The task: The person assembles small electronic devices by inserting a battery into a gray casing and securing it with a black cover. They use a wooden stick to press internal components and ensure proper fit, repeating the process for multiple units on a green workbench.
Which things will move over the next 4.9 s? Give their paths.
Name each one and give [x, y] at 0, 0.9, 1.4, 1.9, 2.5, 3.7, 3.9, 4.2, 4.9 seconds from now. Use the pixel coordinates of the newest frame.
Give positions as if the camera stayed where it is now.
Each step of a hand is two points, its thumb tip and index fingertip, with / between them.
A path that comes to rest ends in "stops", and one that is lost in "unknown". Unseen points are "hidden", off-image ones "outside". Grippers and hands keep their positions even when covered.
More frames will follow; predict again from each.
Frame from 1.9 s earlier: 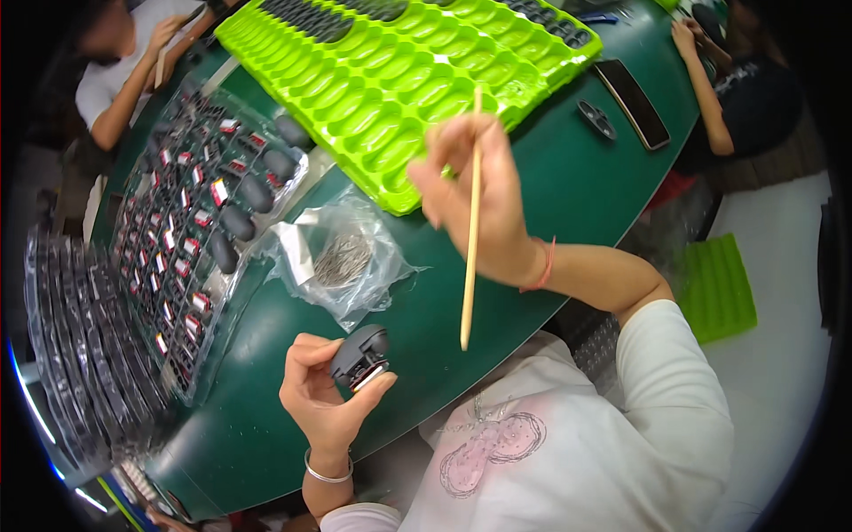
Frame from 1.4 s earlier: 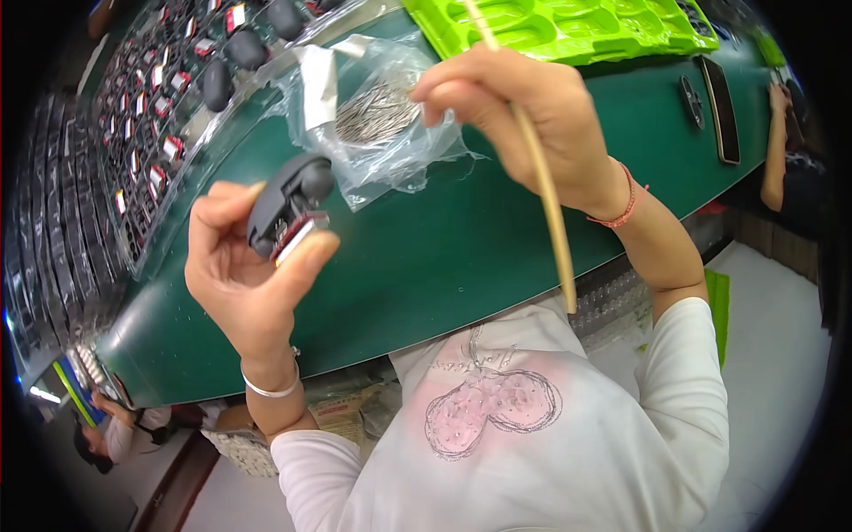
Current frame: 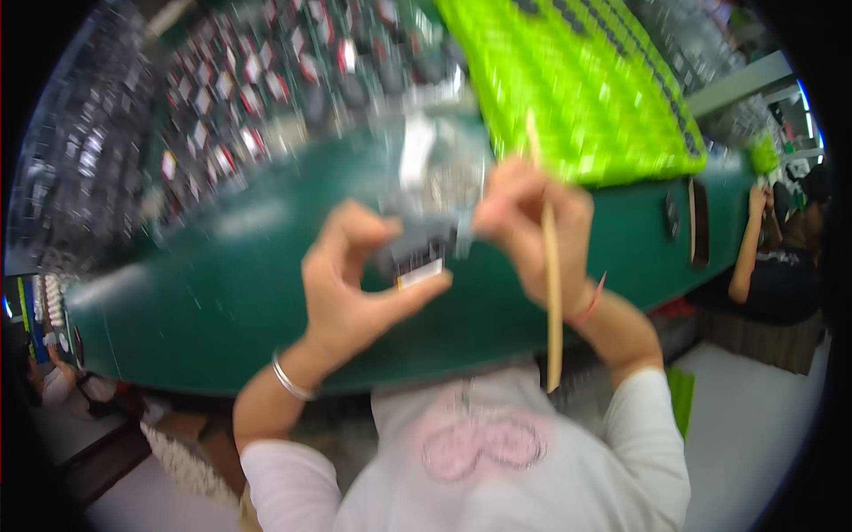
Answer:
wooden stick: [551, 253] [535, 265] [537, 271] [570, 232] [530, 194] [508, 208] [509, 208] [509, 210] [523, 225]
gray earbud case with lid and battery: [418, 251] [420, 262] [423, 262] [413, 262] [418, 261] [421, 259] [422, 260] [423, 262] [429, 266]
left hand: [435, 278]/[393, 232] [441, 303]/[403, 242] [443, 302]/[408, 242] [433, 300]/[392, 241] [438, 304]/[398, 241] [441, 294]/[402, 234] [441, 295]/[402, 236] [445, 297]/[403, 237] [437, 299]/[406, 245]
right hand: [472, 212]/[492, 213] [459, 260]/[474, 243] [457, 244]/[468, 233] [533, 197]/[503, 138] [553, 159]/[491, 188] [529, 176]/[483, 200] [531, 177]/[485, 202] [530, 182]/[489, 206] [519, 218]/[489, 232]

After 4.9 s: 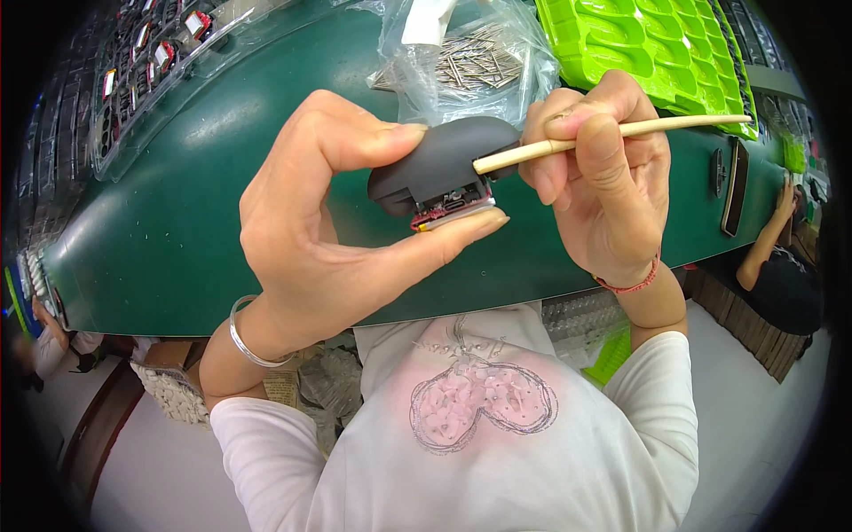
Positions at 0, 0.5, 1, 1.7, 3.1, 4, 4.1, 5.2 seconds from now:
wooden stick: [615, 132] [619, 104] [563, 237] [572, 224] [565, 233] [581, 225] [564, 218] [561, 212]
gray earbud case with lid and battery: [443, 170] [455, 169] [435, 136] [461, 116] [455, 128] [466, 122] [467, 124] [399, 74]
left hand: [448, 218]/[410, 134] [468, 241]/[418, 134] [440, 184]/[386, 105] [412, 162]/[377, 81] [391, 167]/[350, 101] [410, 161]/[385, 99] [408, 167]/[378, 96] [364, 135]/[338, 42]
right hand: [611, 120]/[555, 129] [656, 76]/[591, 79] [471, 194]/[446, 123] [483, 159]/[461, 123] [462, 197]/[449, 136] [478, 188]/[455, 121] [475, 177]/[463, 117] [495, 152]/[464, 83]

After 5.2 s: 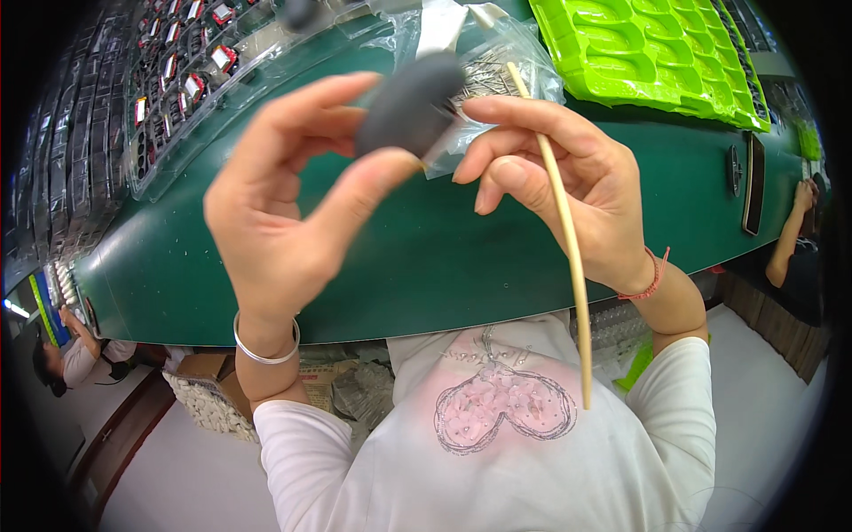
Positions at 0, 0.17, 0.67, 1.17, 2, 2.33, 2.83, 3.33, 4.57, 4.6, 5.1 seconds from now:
wooden stick: [566, 223] [578, 228] [565, 231] [573, 231] [552, 223] [550, 225] [535, 222] [574, 218] [631, 165] [625, 171] [584, 194]
gray earbud case with lid and battery: [410, 109] [260, 43] [255, 18] [259, 27] stops
gray earbud case body with battery: hidden hidden [229, 64] [208, 63] [405, 159] [424, 168] [439, 183] [433, 192] [388, 166] [393, 165] [422, 178]
gray oval case lid: hidden hidden hidden hidden hidden hidden hidden hidden [503, 131] [497, 140] [489, 166]
left hand: [385, 164]/[355, 81] [270, 84]/[226, 52] [261, 34]/[235, 40] [212, 55]/[205, 66] [352, 157]/[398, 108] [388, 173]/[404, 104] [424, 202]/[418, 122] [430, 216]/[427, 151] [384, 209]/[372, 106] [387, 214]/[375, 103] [423, 209]/[409, 123]
right hand: [501, 173]/[471, 110] [506, 175]/[470, 124] [500, 191]/[467, 156] [504, 183]/[473, 152] [489, 184]/[466, 148] [482, 188]/[466, 150] [477, 192]/[464, 162] [508, 173]/[495, 151] [543, 143]/[555, 101] [527, 171]/[538, 127] [504, 201]/[511, 126]

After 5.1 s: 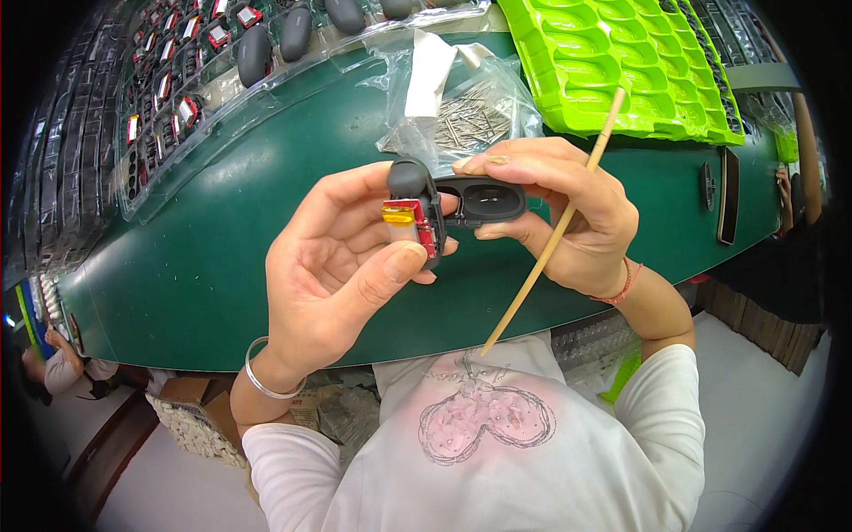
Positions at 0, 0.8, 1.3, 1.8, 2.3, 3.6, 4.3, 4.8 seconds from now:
wooden stick: [562, 226] [566, 238] [555, 246] [550, 243] [539, 265] [518, 148] [523, 190] [555, 237]
gray earbud case body with battery: [414, 215] [420, 220] [438, 235] [443, 239] [451, 266] [391, 219] [370, 193] [407, 219]
gray oval case lid: [474, 202] [493, 209] [487, 219] [483, 216] [459, 236] [390, 188] [365, 166] [406, 190]
left hand: [417, 246]/[401, 161] [415, 242]/[417, 168] [426, 267]/[430, 186] [430, 274]/[427, 197] [456, 313]/[411, 197] [411, 243]/[365, 184] [398, 224]/[337, 165] [435, 255]/[377, 188]
right hand: [487, 234]/[495, 166] [497, 226]/[474, 156] [485, 244]/[468, 170] [484, 248]/[464, 175] [474, 269]/[436, 206] [488, 140]/[483, 123] [466, 181]/[480, 166] [476, 238]/[496, 212]

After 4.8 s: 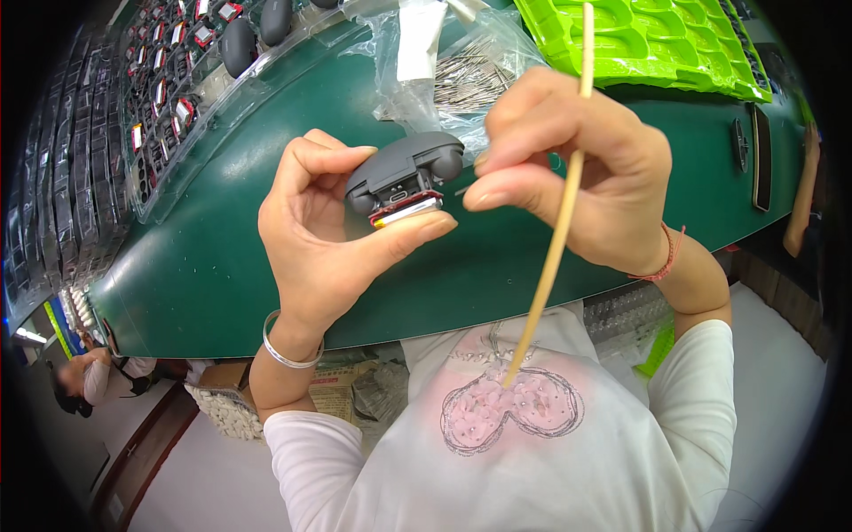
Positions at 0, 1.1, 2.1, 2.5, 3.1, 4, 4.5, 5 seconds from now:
wooden stick: [570, 197] [555, 192] [659, 85] [563, 91] [544, 97] [567, 94] [536, 112] [535, 112]
gray earbud case body with battery: [406, 188] [419, 212] [410, 211] [409, 215] [407, 214] [409, 208] [416, 213] [418, 212]
gray oval case lid: [402, 157] [413, 178] [403, 174] stops
thin metal hinge pin: [467, 188] [442, 177] [445, 171] [445, 171] [447, 168] [442, 164] [442, 173] hidden
left hand: [441, 224]/[370, 158] [457, 242]/[380, 173] [441, 234]/[362, 175] [450, 248]/[362, 177] [447, 252]/[360, 177] [441, 235]/[364, 175] stops
right hand: [480, 202]/[497, 171] [464, 181]/[478, 144] [686, 82]/[542, 29] [580, 50]/[517, 82] [574, 70]/[520, 93] [571, 87]/[529, 96] [549, 85]/[504, 102] [544, 85]/[505, 101]

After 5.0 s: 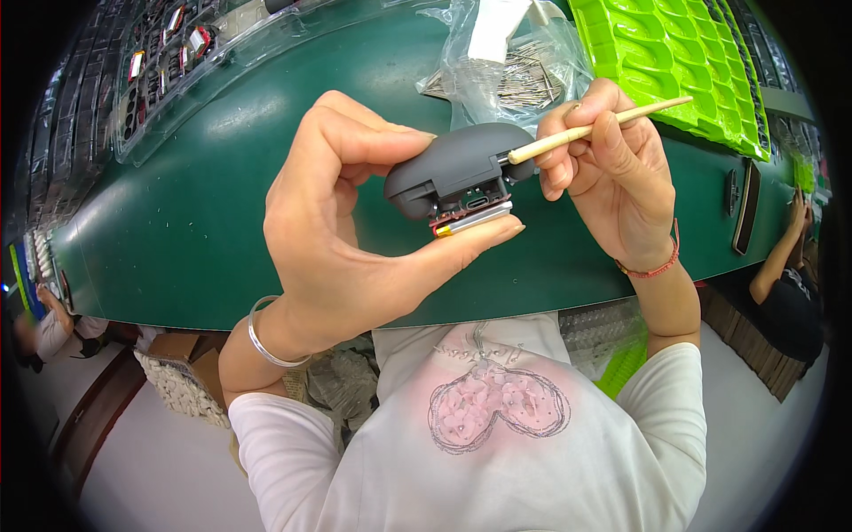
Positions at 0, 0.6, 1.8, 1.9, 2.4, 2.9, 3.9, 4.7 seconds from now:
wooden stick: [599, 126] [608, 136] [631, 181] [605, 203] [586, 228] [574, 221] [586, 208] [580, 230]
gray earbud case body with battery: [465, 194] [466, 203] [464, 220] [472, 224] [472, 216] [476, 225] [509, 190] [507, 207]
gray oval case lid: [458, 154] [462, 164] [463, 176] [470, 180] [473, 179] [478, 185] [497, 161] [483, 179]
left hand: [477, 222]/[424, 137] [466, 221]/[424, 151] [481, 251]/[432, 160] [487, 245]/[442, 160] [474, 226]/[450, 164] [470, 220]/[464, 186] [479, 232]/[483, 153] [477, 214]/[463, 140]
right hand: [612, 106]/[575, 109] [609, 132]/[574, 130] [581, 164]/[524, 152] [536, 189]/[500, 171] [495, 238]/[464, 199] [495, 253]/[461, 190] [493, 213]/[488, 173] [486, 231]/[496, 183]

